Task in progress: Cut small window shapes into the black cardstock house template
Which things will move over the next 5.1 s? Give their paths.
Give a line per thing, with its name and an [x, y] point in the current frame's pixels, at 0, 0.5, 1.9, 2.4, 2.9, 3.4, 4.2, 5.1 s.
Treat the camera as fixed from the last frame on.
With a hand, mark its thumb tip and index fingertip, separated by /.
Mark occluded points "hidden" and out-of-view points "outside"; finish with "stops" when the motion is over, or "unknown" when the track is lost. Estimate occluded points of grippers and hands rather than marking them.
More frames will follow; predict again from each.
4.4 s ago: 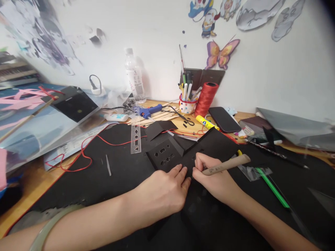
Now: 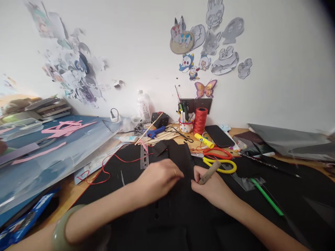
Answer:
beige craft knife: [207, 175] [208, 170] [208, 173] [215, 177] [218, 179] [219, 178] [219, 176] [210, 178]
black cardstock house template: [179, 199] [179, 203] [188, 198] [189, 199] [192, 200] [192, 201] [192, 200] [182, 194]
left hand: [177, 172]/[183, 173] [177, 180]/[176, 177] [185, 199]/[190, 194] [185, 199]/[192, 194] [184, 199]/[192, 193] [184, 199]/[191, 192] [183, 199]/[191, 192] [178, 167]/[179, 162]

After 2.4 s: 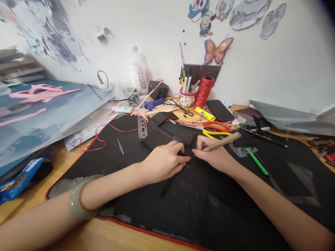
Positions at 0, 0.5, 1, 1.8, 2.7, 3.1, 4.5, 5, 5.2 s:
beige craft knife: [217, 144] [220, 146] [220, 146] [221, 144] [212, 146] [211, 144] [217, 137] [238, 134] [237, 144]
black cardstock house template: [188, 164] [191, 164] [191, 166] [191, 165] [181, 161] [180, 164] [189, 164] [198, 165] [198, 163]
left hand: [185, 163]/[192, 159] [185, 163]/[192, 159] [184, 163]/[191, 158] [184, 163]/[191, 158] [179, 137]/[180, 132] [173, 141]/[171, 141] [185, 158]/[182, 156] [190, 162]/[201, 158] [192, 160]/[199, 153]
right hand: [196, 150]/[204, 151] [197, 151]/[205, 152] [199, 152]/[206, 152] [200, 152]/[207, 151] [199, 152]/[204, 152] [197, 151]/[204, 152] [195, 147]/[204, 149] [205, 134]/[212, 143] [205, 141]/[211, 145]

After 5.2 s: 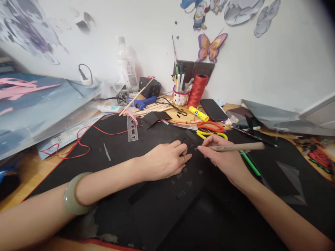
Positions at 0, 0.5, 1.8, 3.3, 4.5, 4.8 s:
beige craft knife: [231, 147] [228, 154] [221, 146] [222, 143] [221, 144] [225, 141]
left hand: [186, 165]/[193, 156] [183, 164]/[191, 161] [186, 163]/[190, 160] [186, 162]/[187, 161] [186, 161]/[185, 160] [186, 162]/[188, 158]
right hand: [200, 144]/[205, 148] [197, 152]/[208, 157] [194, 154]/[204, 154] [196, 153]/[205, 155] [194, 153]/[205, 155] [195, 146]/[206, 151]

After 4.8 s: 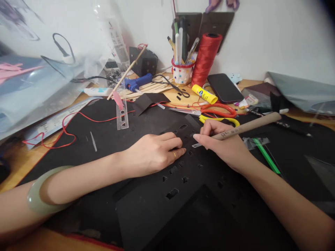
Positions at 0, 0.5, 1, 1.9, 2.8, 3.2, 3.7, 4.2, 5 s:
beige craft knife: [237, 130] [236, 131] [237, 131] [238, 131] [235, 134] [234, 131] [239, 130] [291, 128] [303, 125]
black cardstock house template: [191, 162] [193, 163] [191, 163] [192, 163] [193, 161] [193, 162] [198, 163] [198, 164] hidden
left hand: [182, 155]/[185, 150] [188, 155]/[185, 153] [191, 155]/[187, 150] [189, 152]/[190, 151] [186, 151]/[188, 154] [186, 153]/[188, 155] [166, 143]/[187, 143] [169, 167]/[162, 157] unknown
right hand: [194, 135]/[209, 142] [195, 138]/[208, 143] [195, 136]/[208, 141] [197, 137]/[210, 142] [196, 139]/[209, 143] [197, 138]/[208, 143] [200, 134]/[211, 140] [235, 111]/[238, 126] [256, 104]/[253, 118]

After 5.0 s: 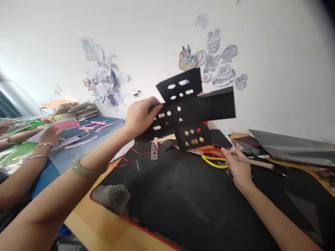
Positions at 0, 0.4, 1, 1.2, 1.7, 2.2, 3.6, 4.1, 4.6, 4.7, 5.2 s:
beige craft knife: [249, 161] [245, 163] [236, 163] [233, 162] [237, 160] [221, 158] [209, 168] stops
black cardstock house template: [187, 112] [192, 183] [195, 185] [192, 186] [189, 177] [192, 178] [187, 173] stops
left hand: [162, 109]/[162, 108] [177, 154]/[180, 150] [183, 225]/[190, 214] [179, 221]/[185, 214] [159, 181]/[165, 180] [188, 217]/[194, 201] [184, 193]/[188, 190] [185, 194]/[187, 191] [185, 193]/[187, 188] stops
right hand: [224, 149]/[227, 157] [223, 150]/[224, 157] [214, 154]/[215, 157] [212, 155]/[214, 161] [214, 154]/[218, 162] [202, 157]/[208, 167] [191, 169]/[197, 172] [191, 168]/[196, 171] [191, 170]/[195, 170] stops

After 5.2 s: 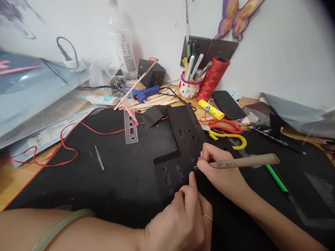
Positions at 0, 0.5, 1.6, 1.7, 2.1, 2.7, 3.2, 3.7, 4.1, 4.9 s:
beige craft knife: [238, 162] [239, 163] [238, 163] [238, 163] [236, 161] [277, 150] [266, 158] [224, 149] [208, 144] [204, 141]
black cardstock house template: [193, 166] [193, 166] [194, 166] [194, 166] [194, 167] [212, 180] [193, 169] [183, 169] [177, 164] [176, 163]
left hand: [200, 209]/[198, 189] [200, 209]/[199, 189] [200, 210]/[199, 189] [200, 210]/[199, 189] [200, 211]/[199, 189] outside/[229, 244] [170, 202]/[172, 188] [172, 208]/[182, 187] [176, 198]/[176, 190] [178, 202]/[176, 192]
right hand: [202, 160]/[212, 164] [203, 162]/[213, 165] [203, 165]/[216, 168] [204, 165]/[216, 168] [203, 165]/[216, 168] [228, 146]/[249, 158] [211, 154]/[221, 161] [189, 156]/[199, 158] [183, 151]/[191, 154] [180, 149]/[187, 152]

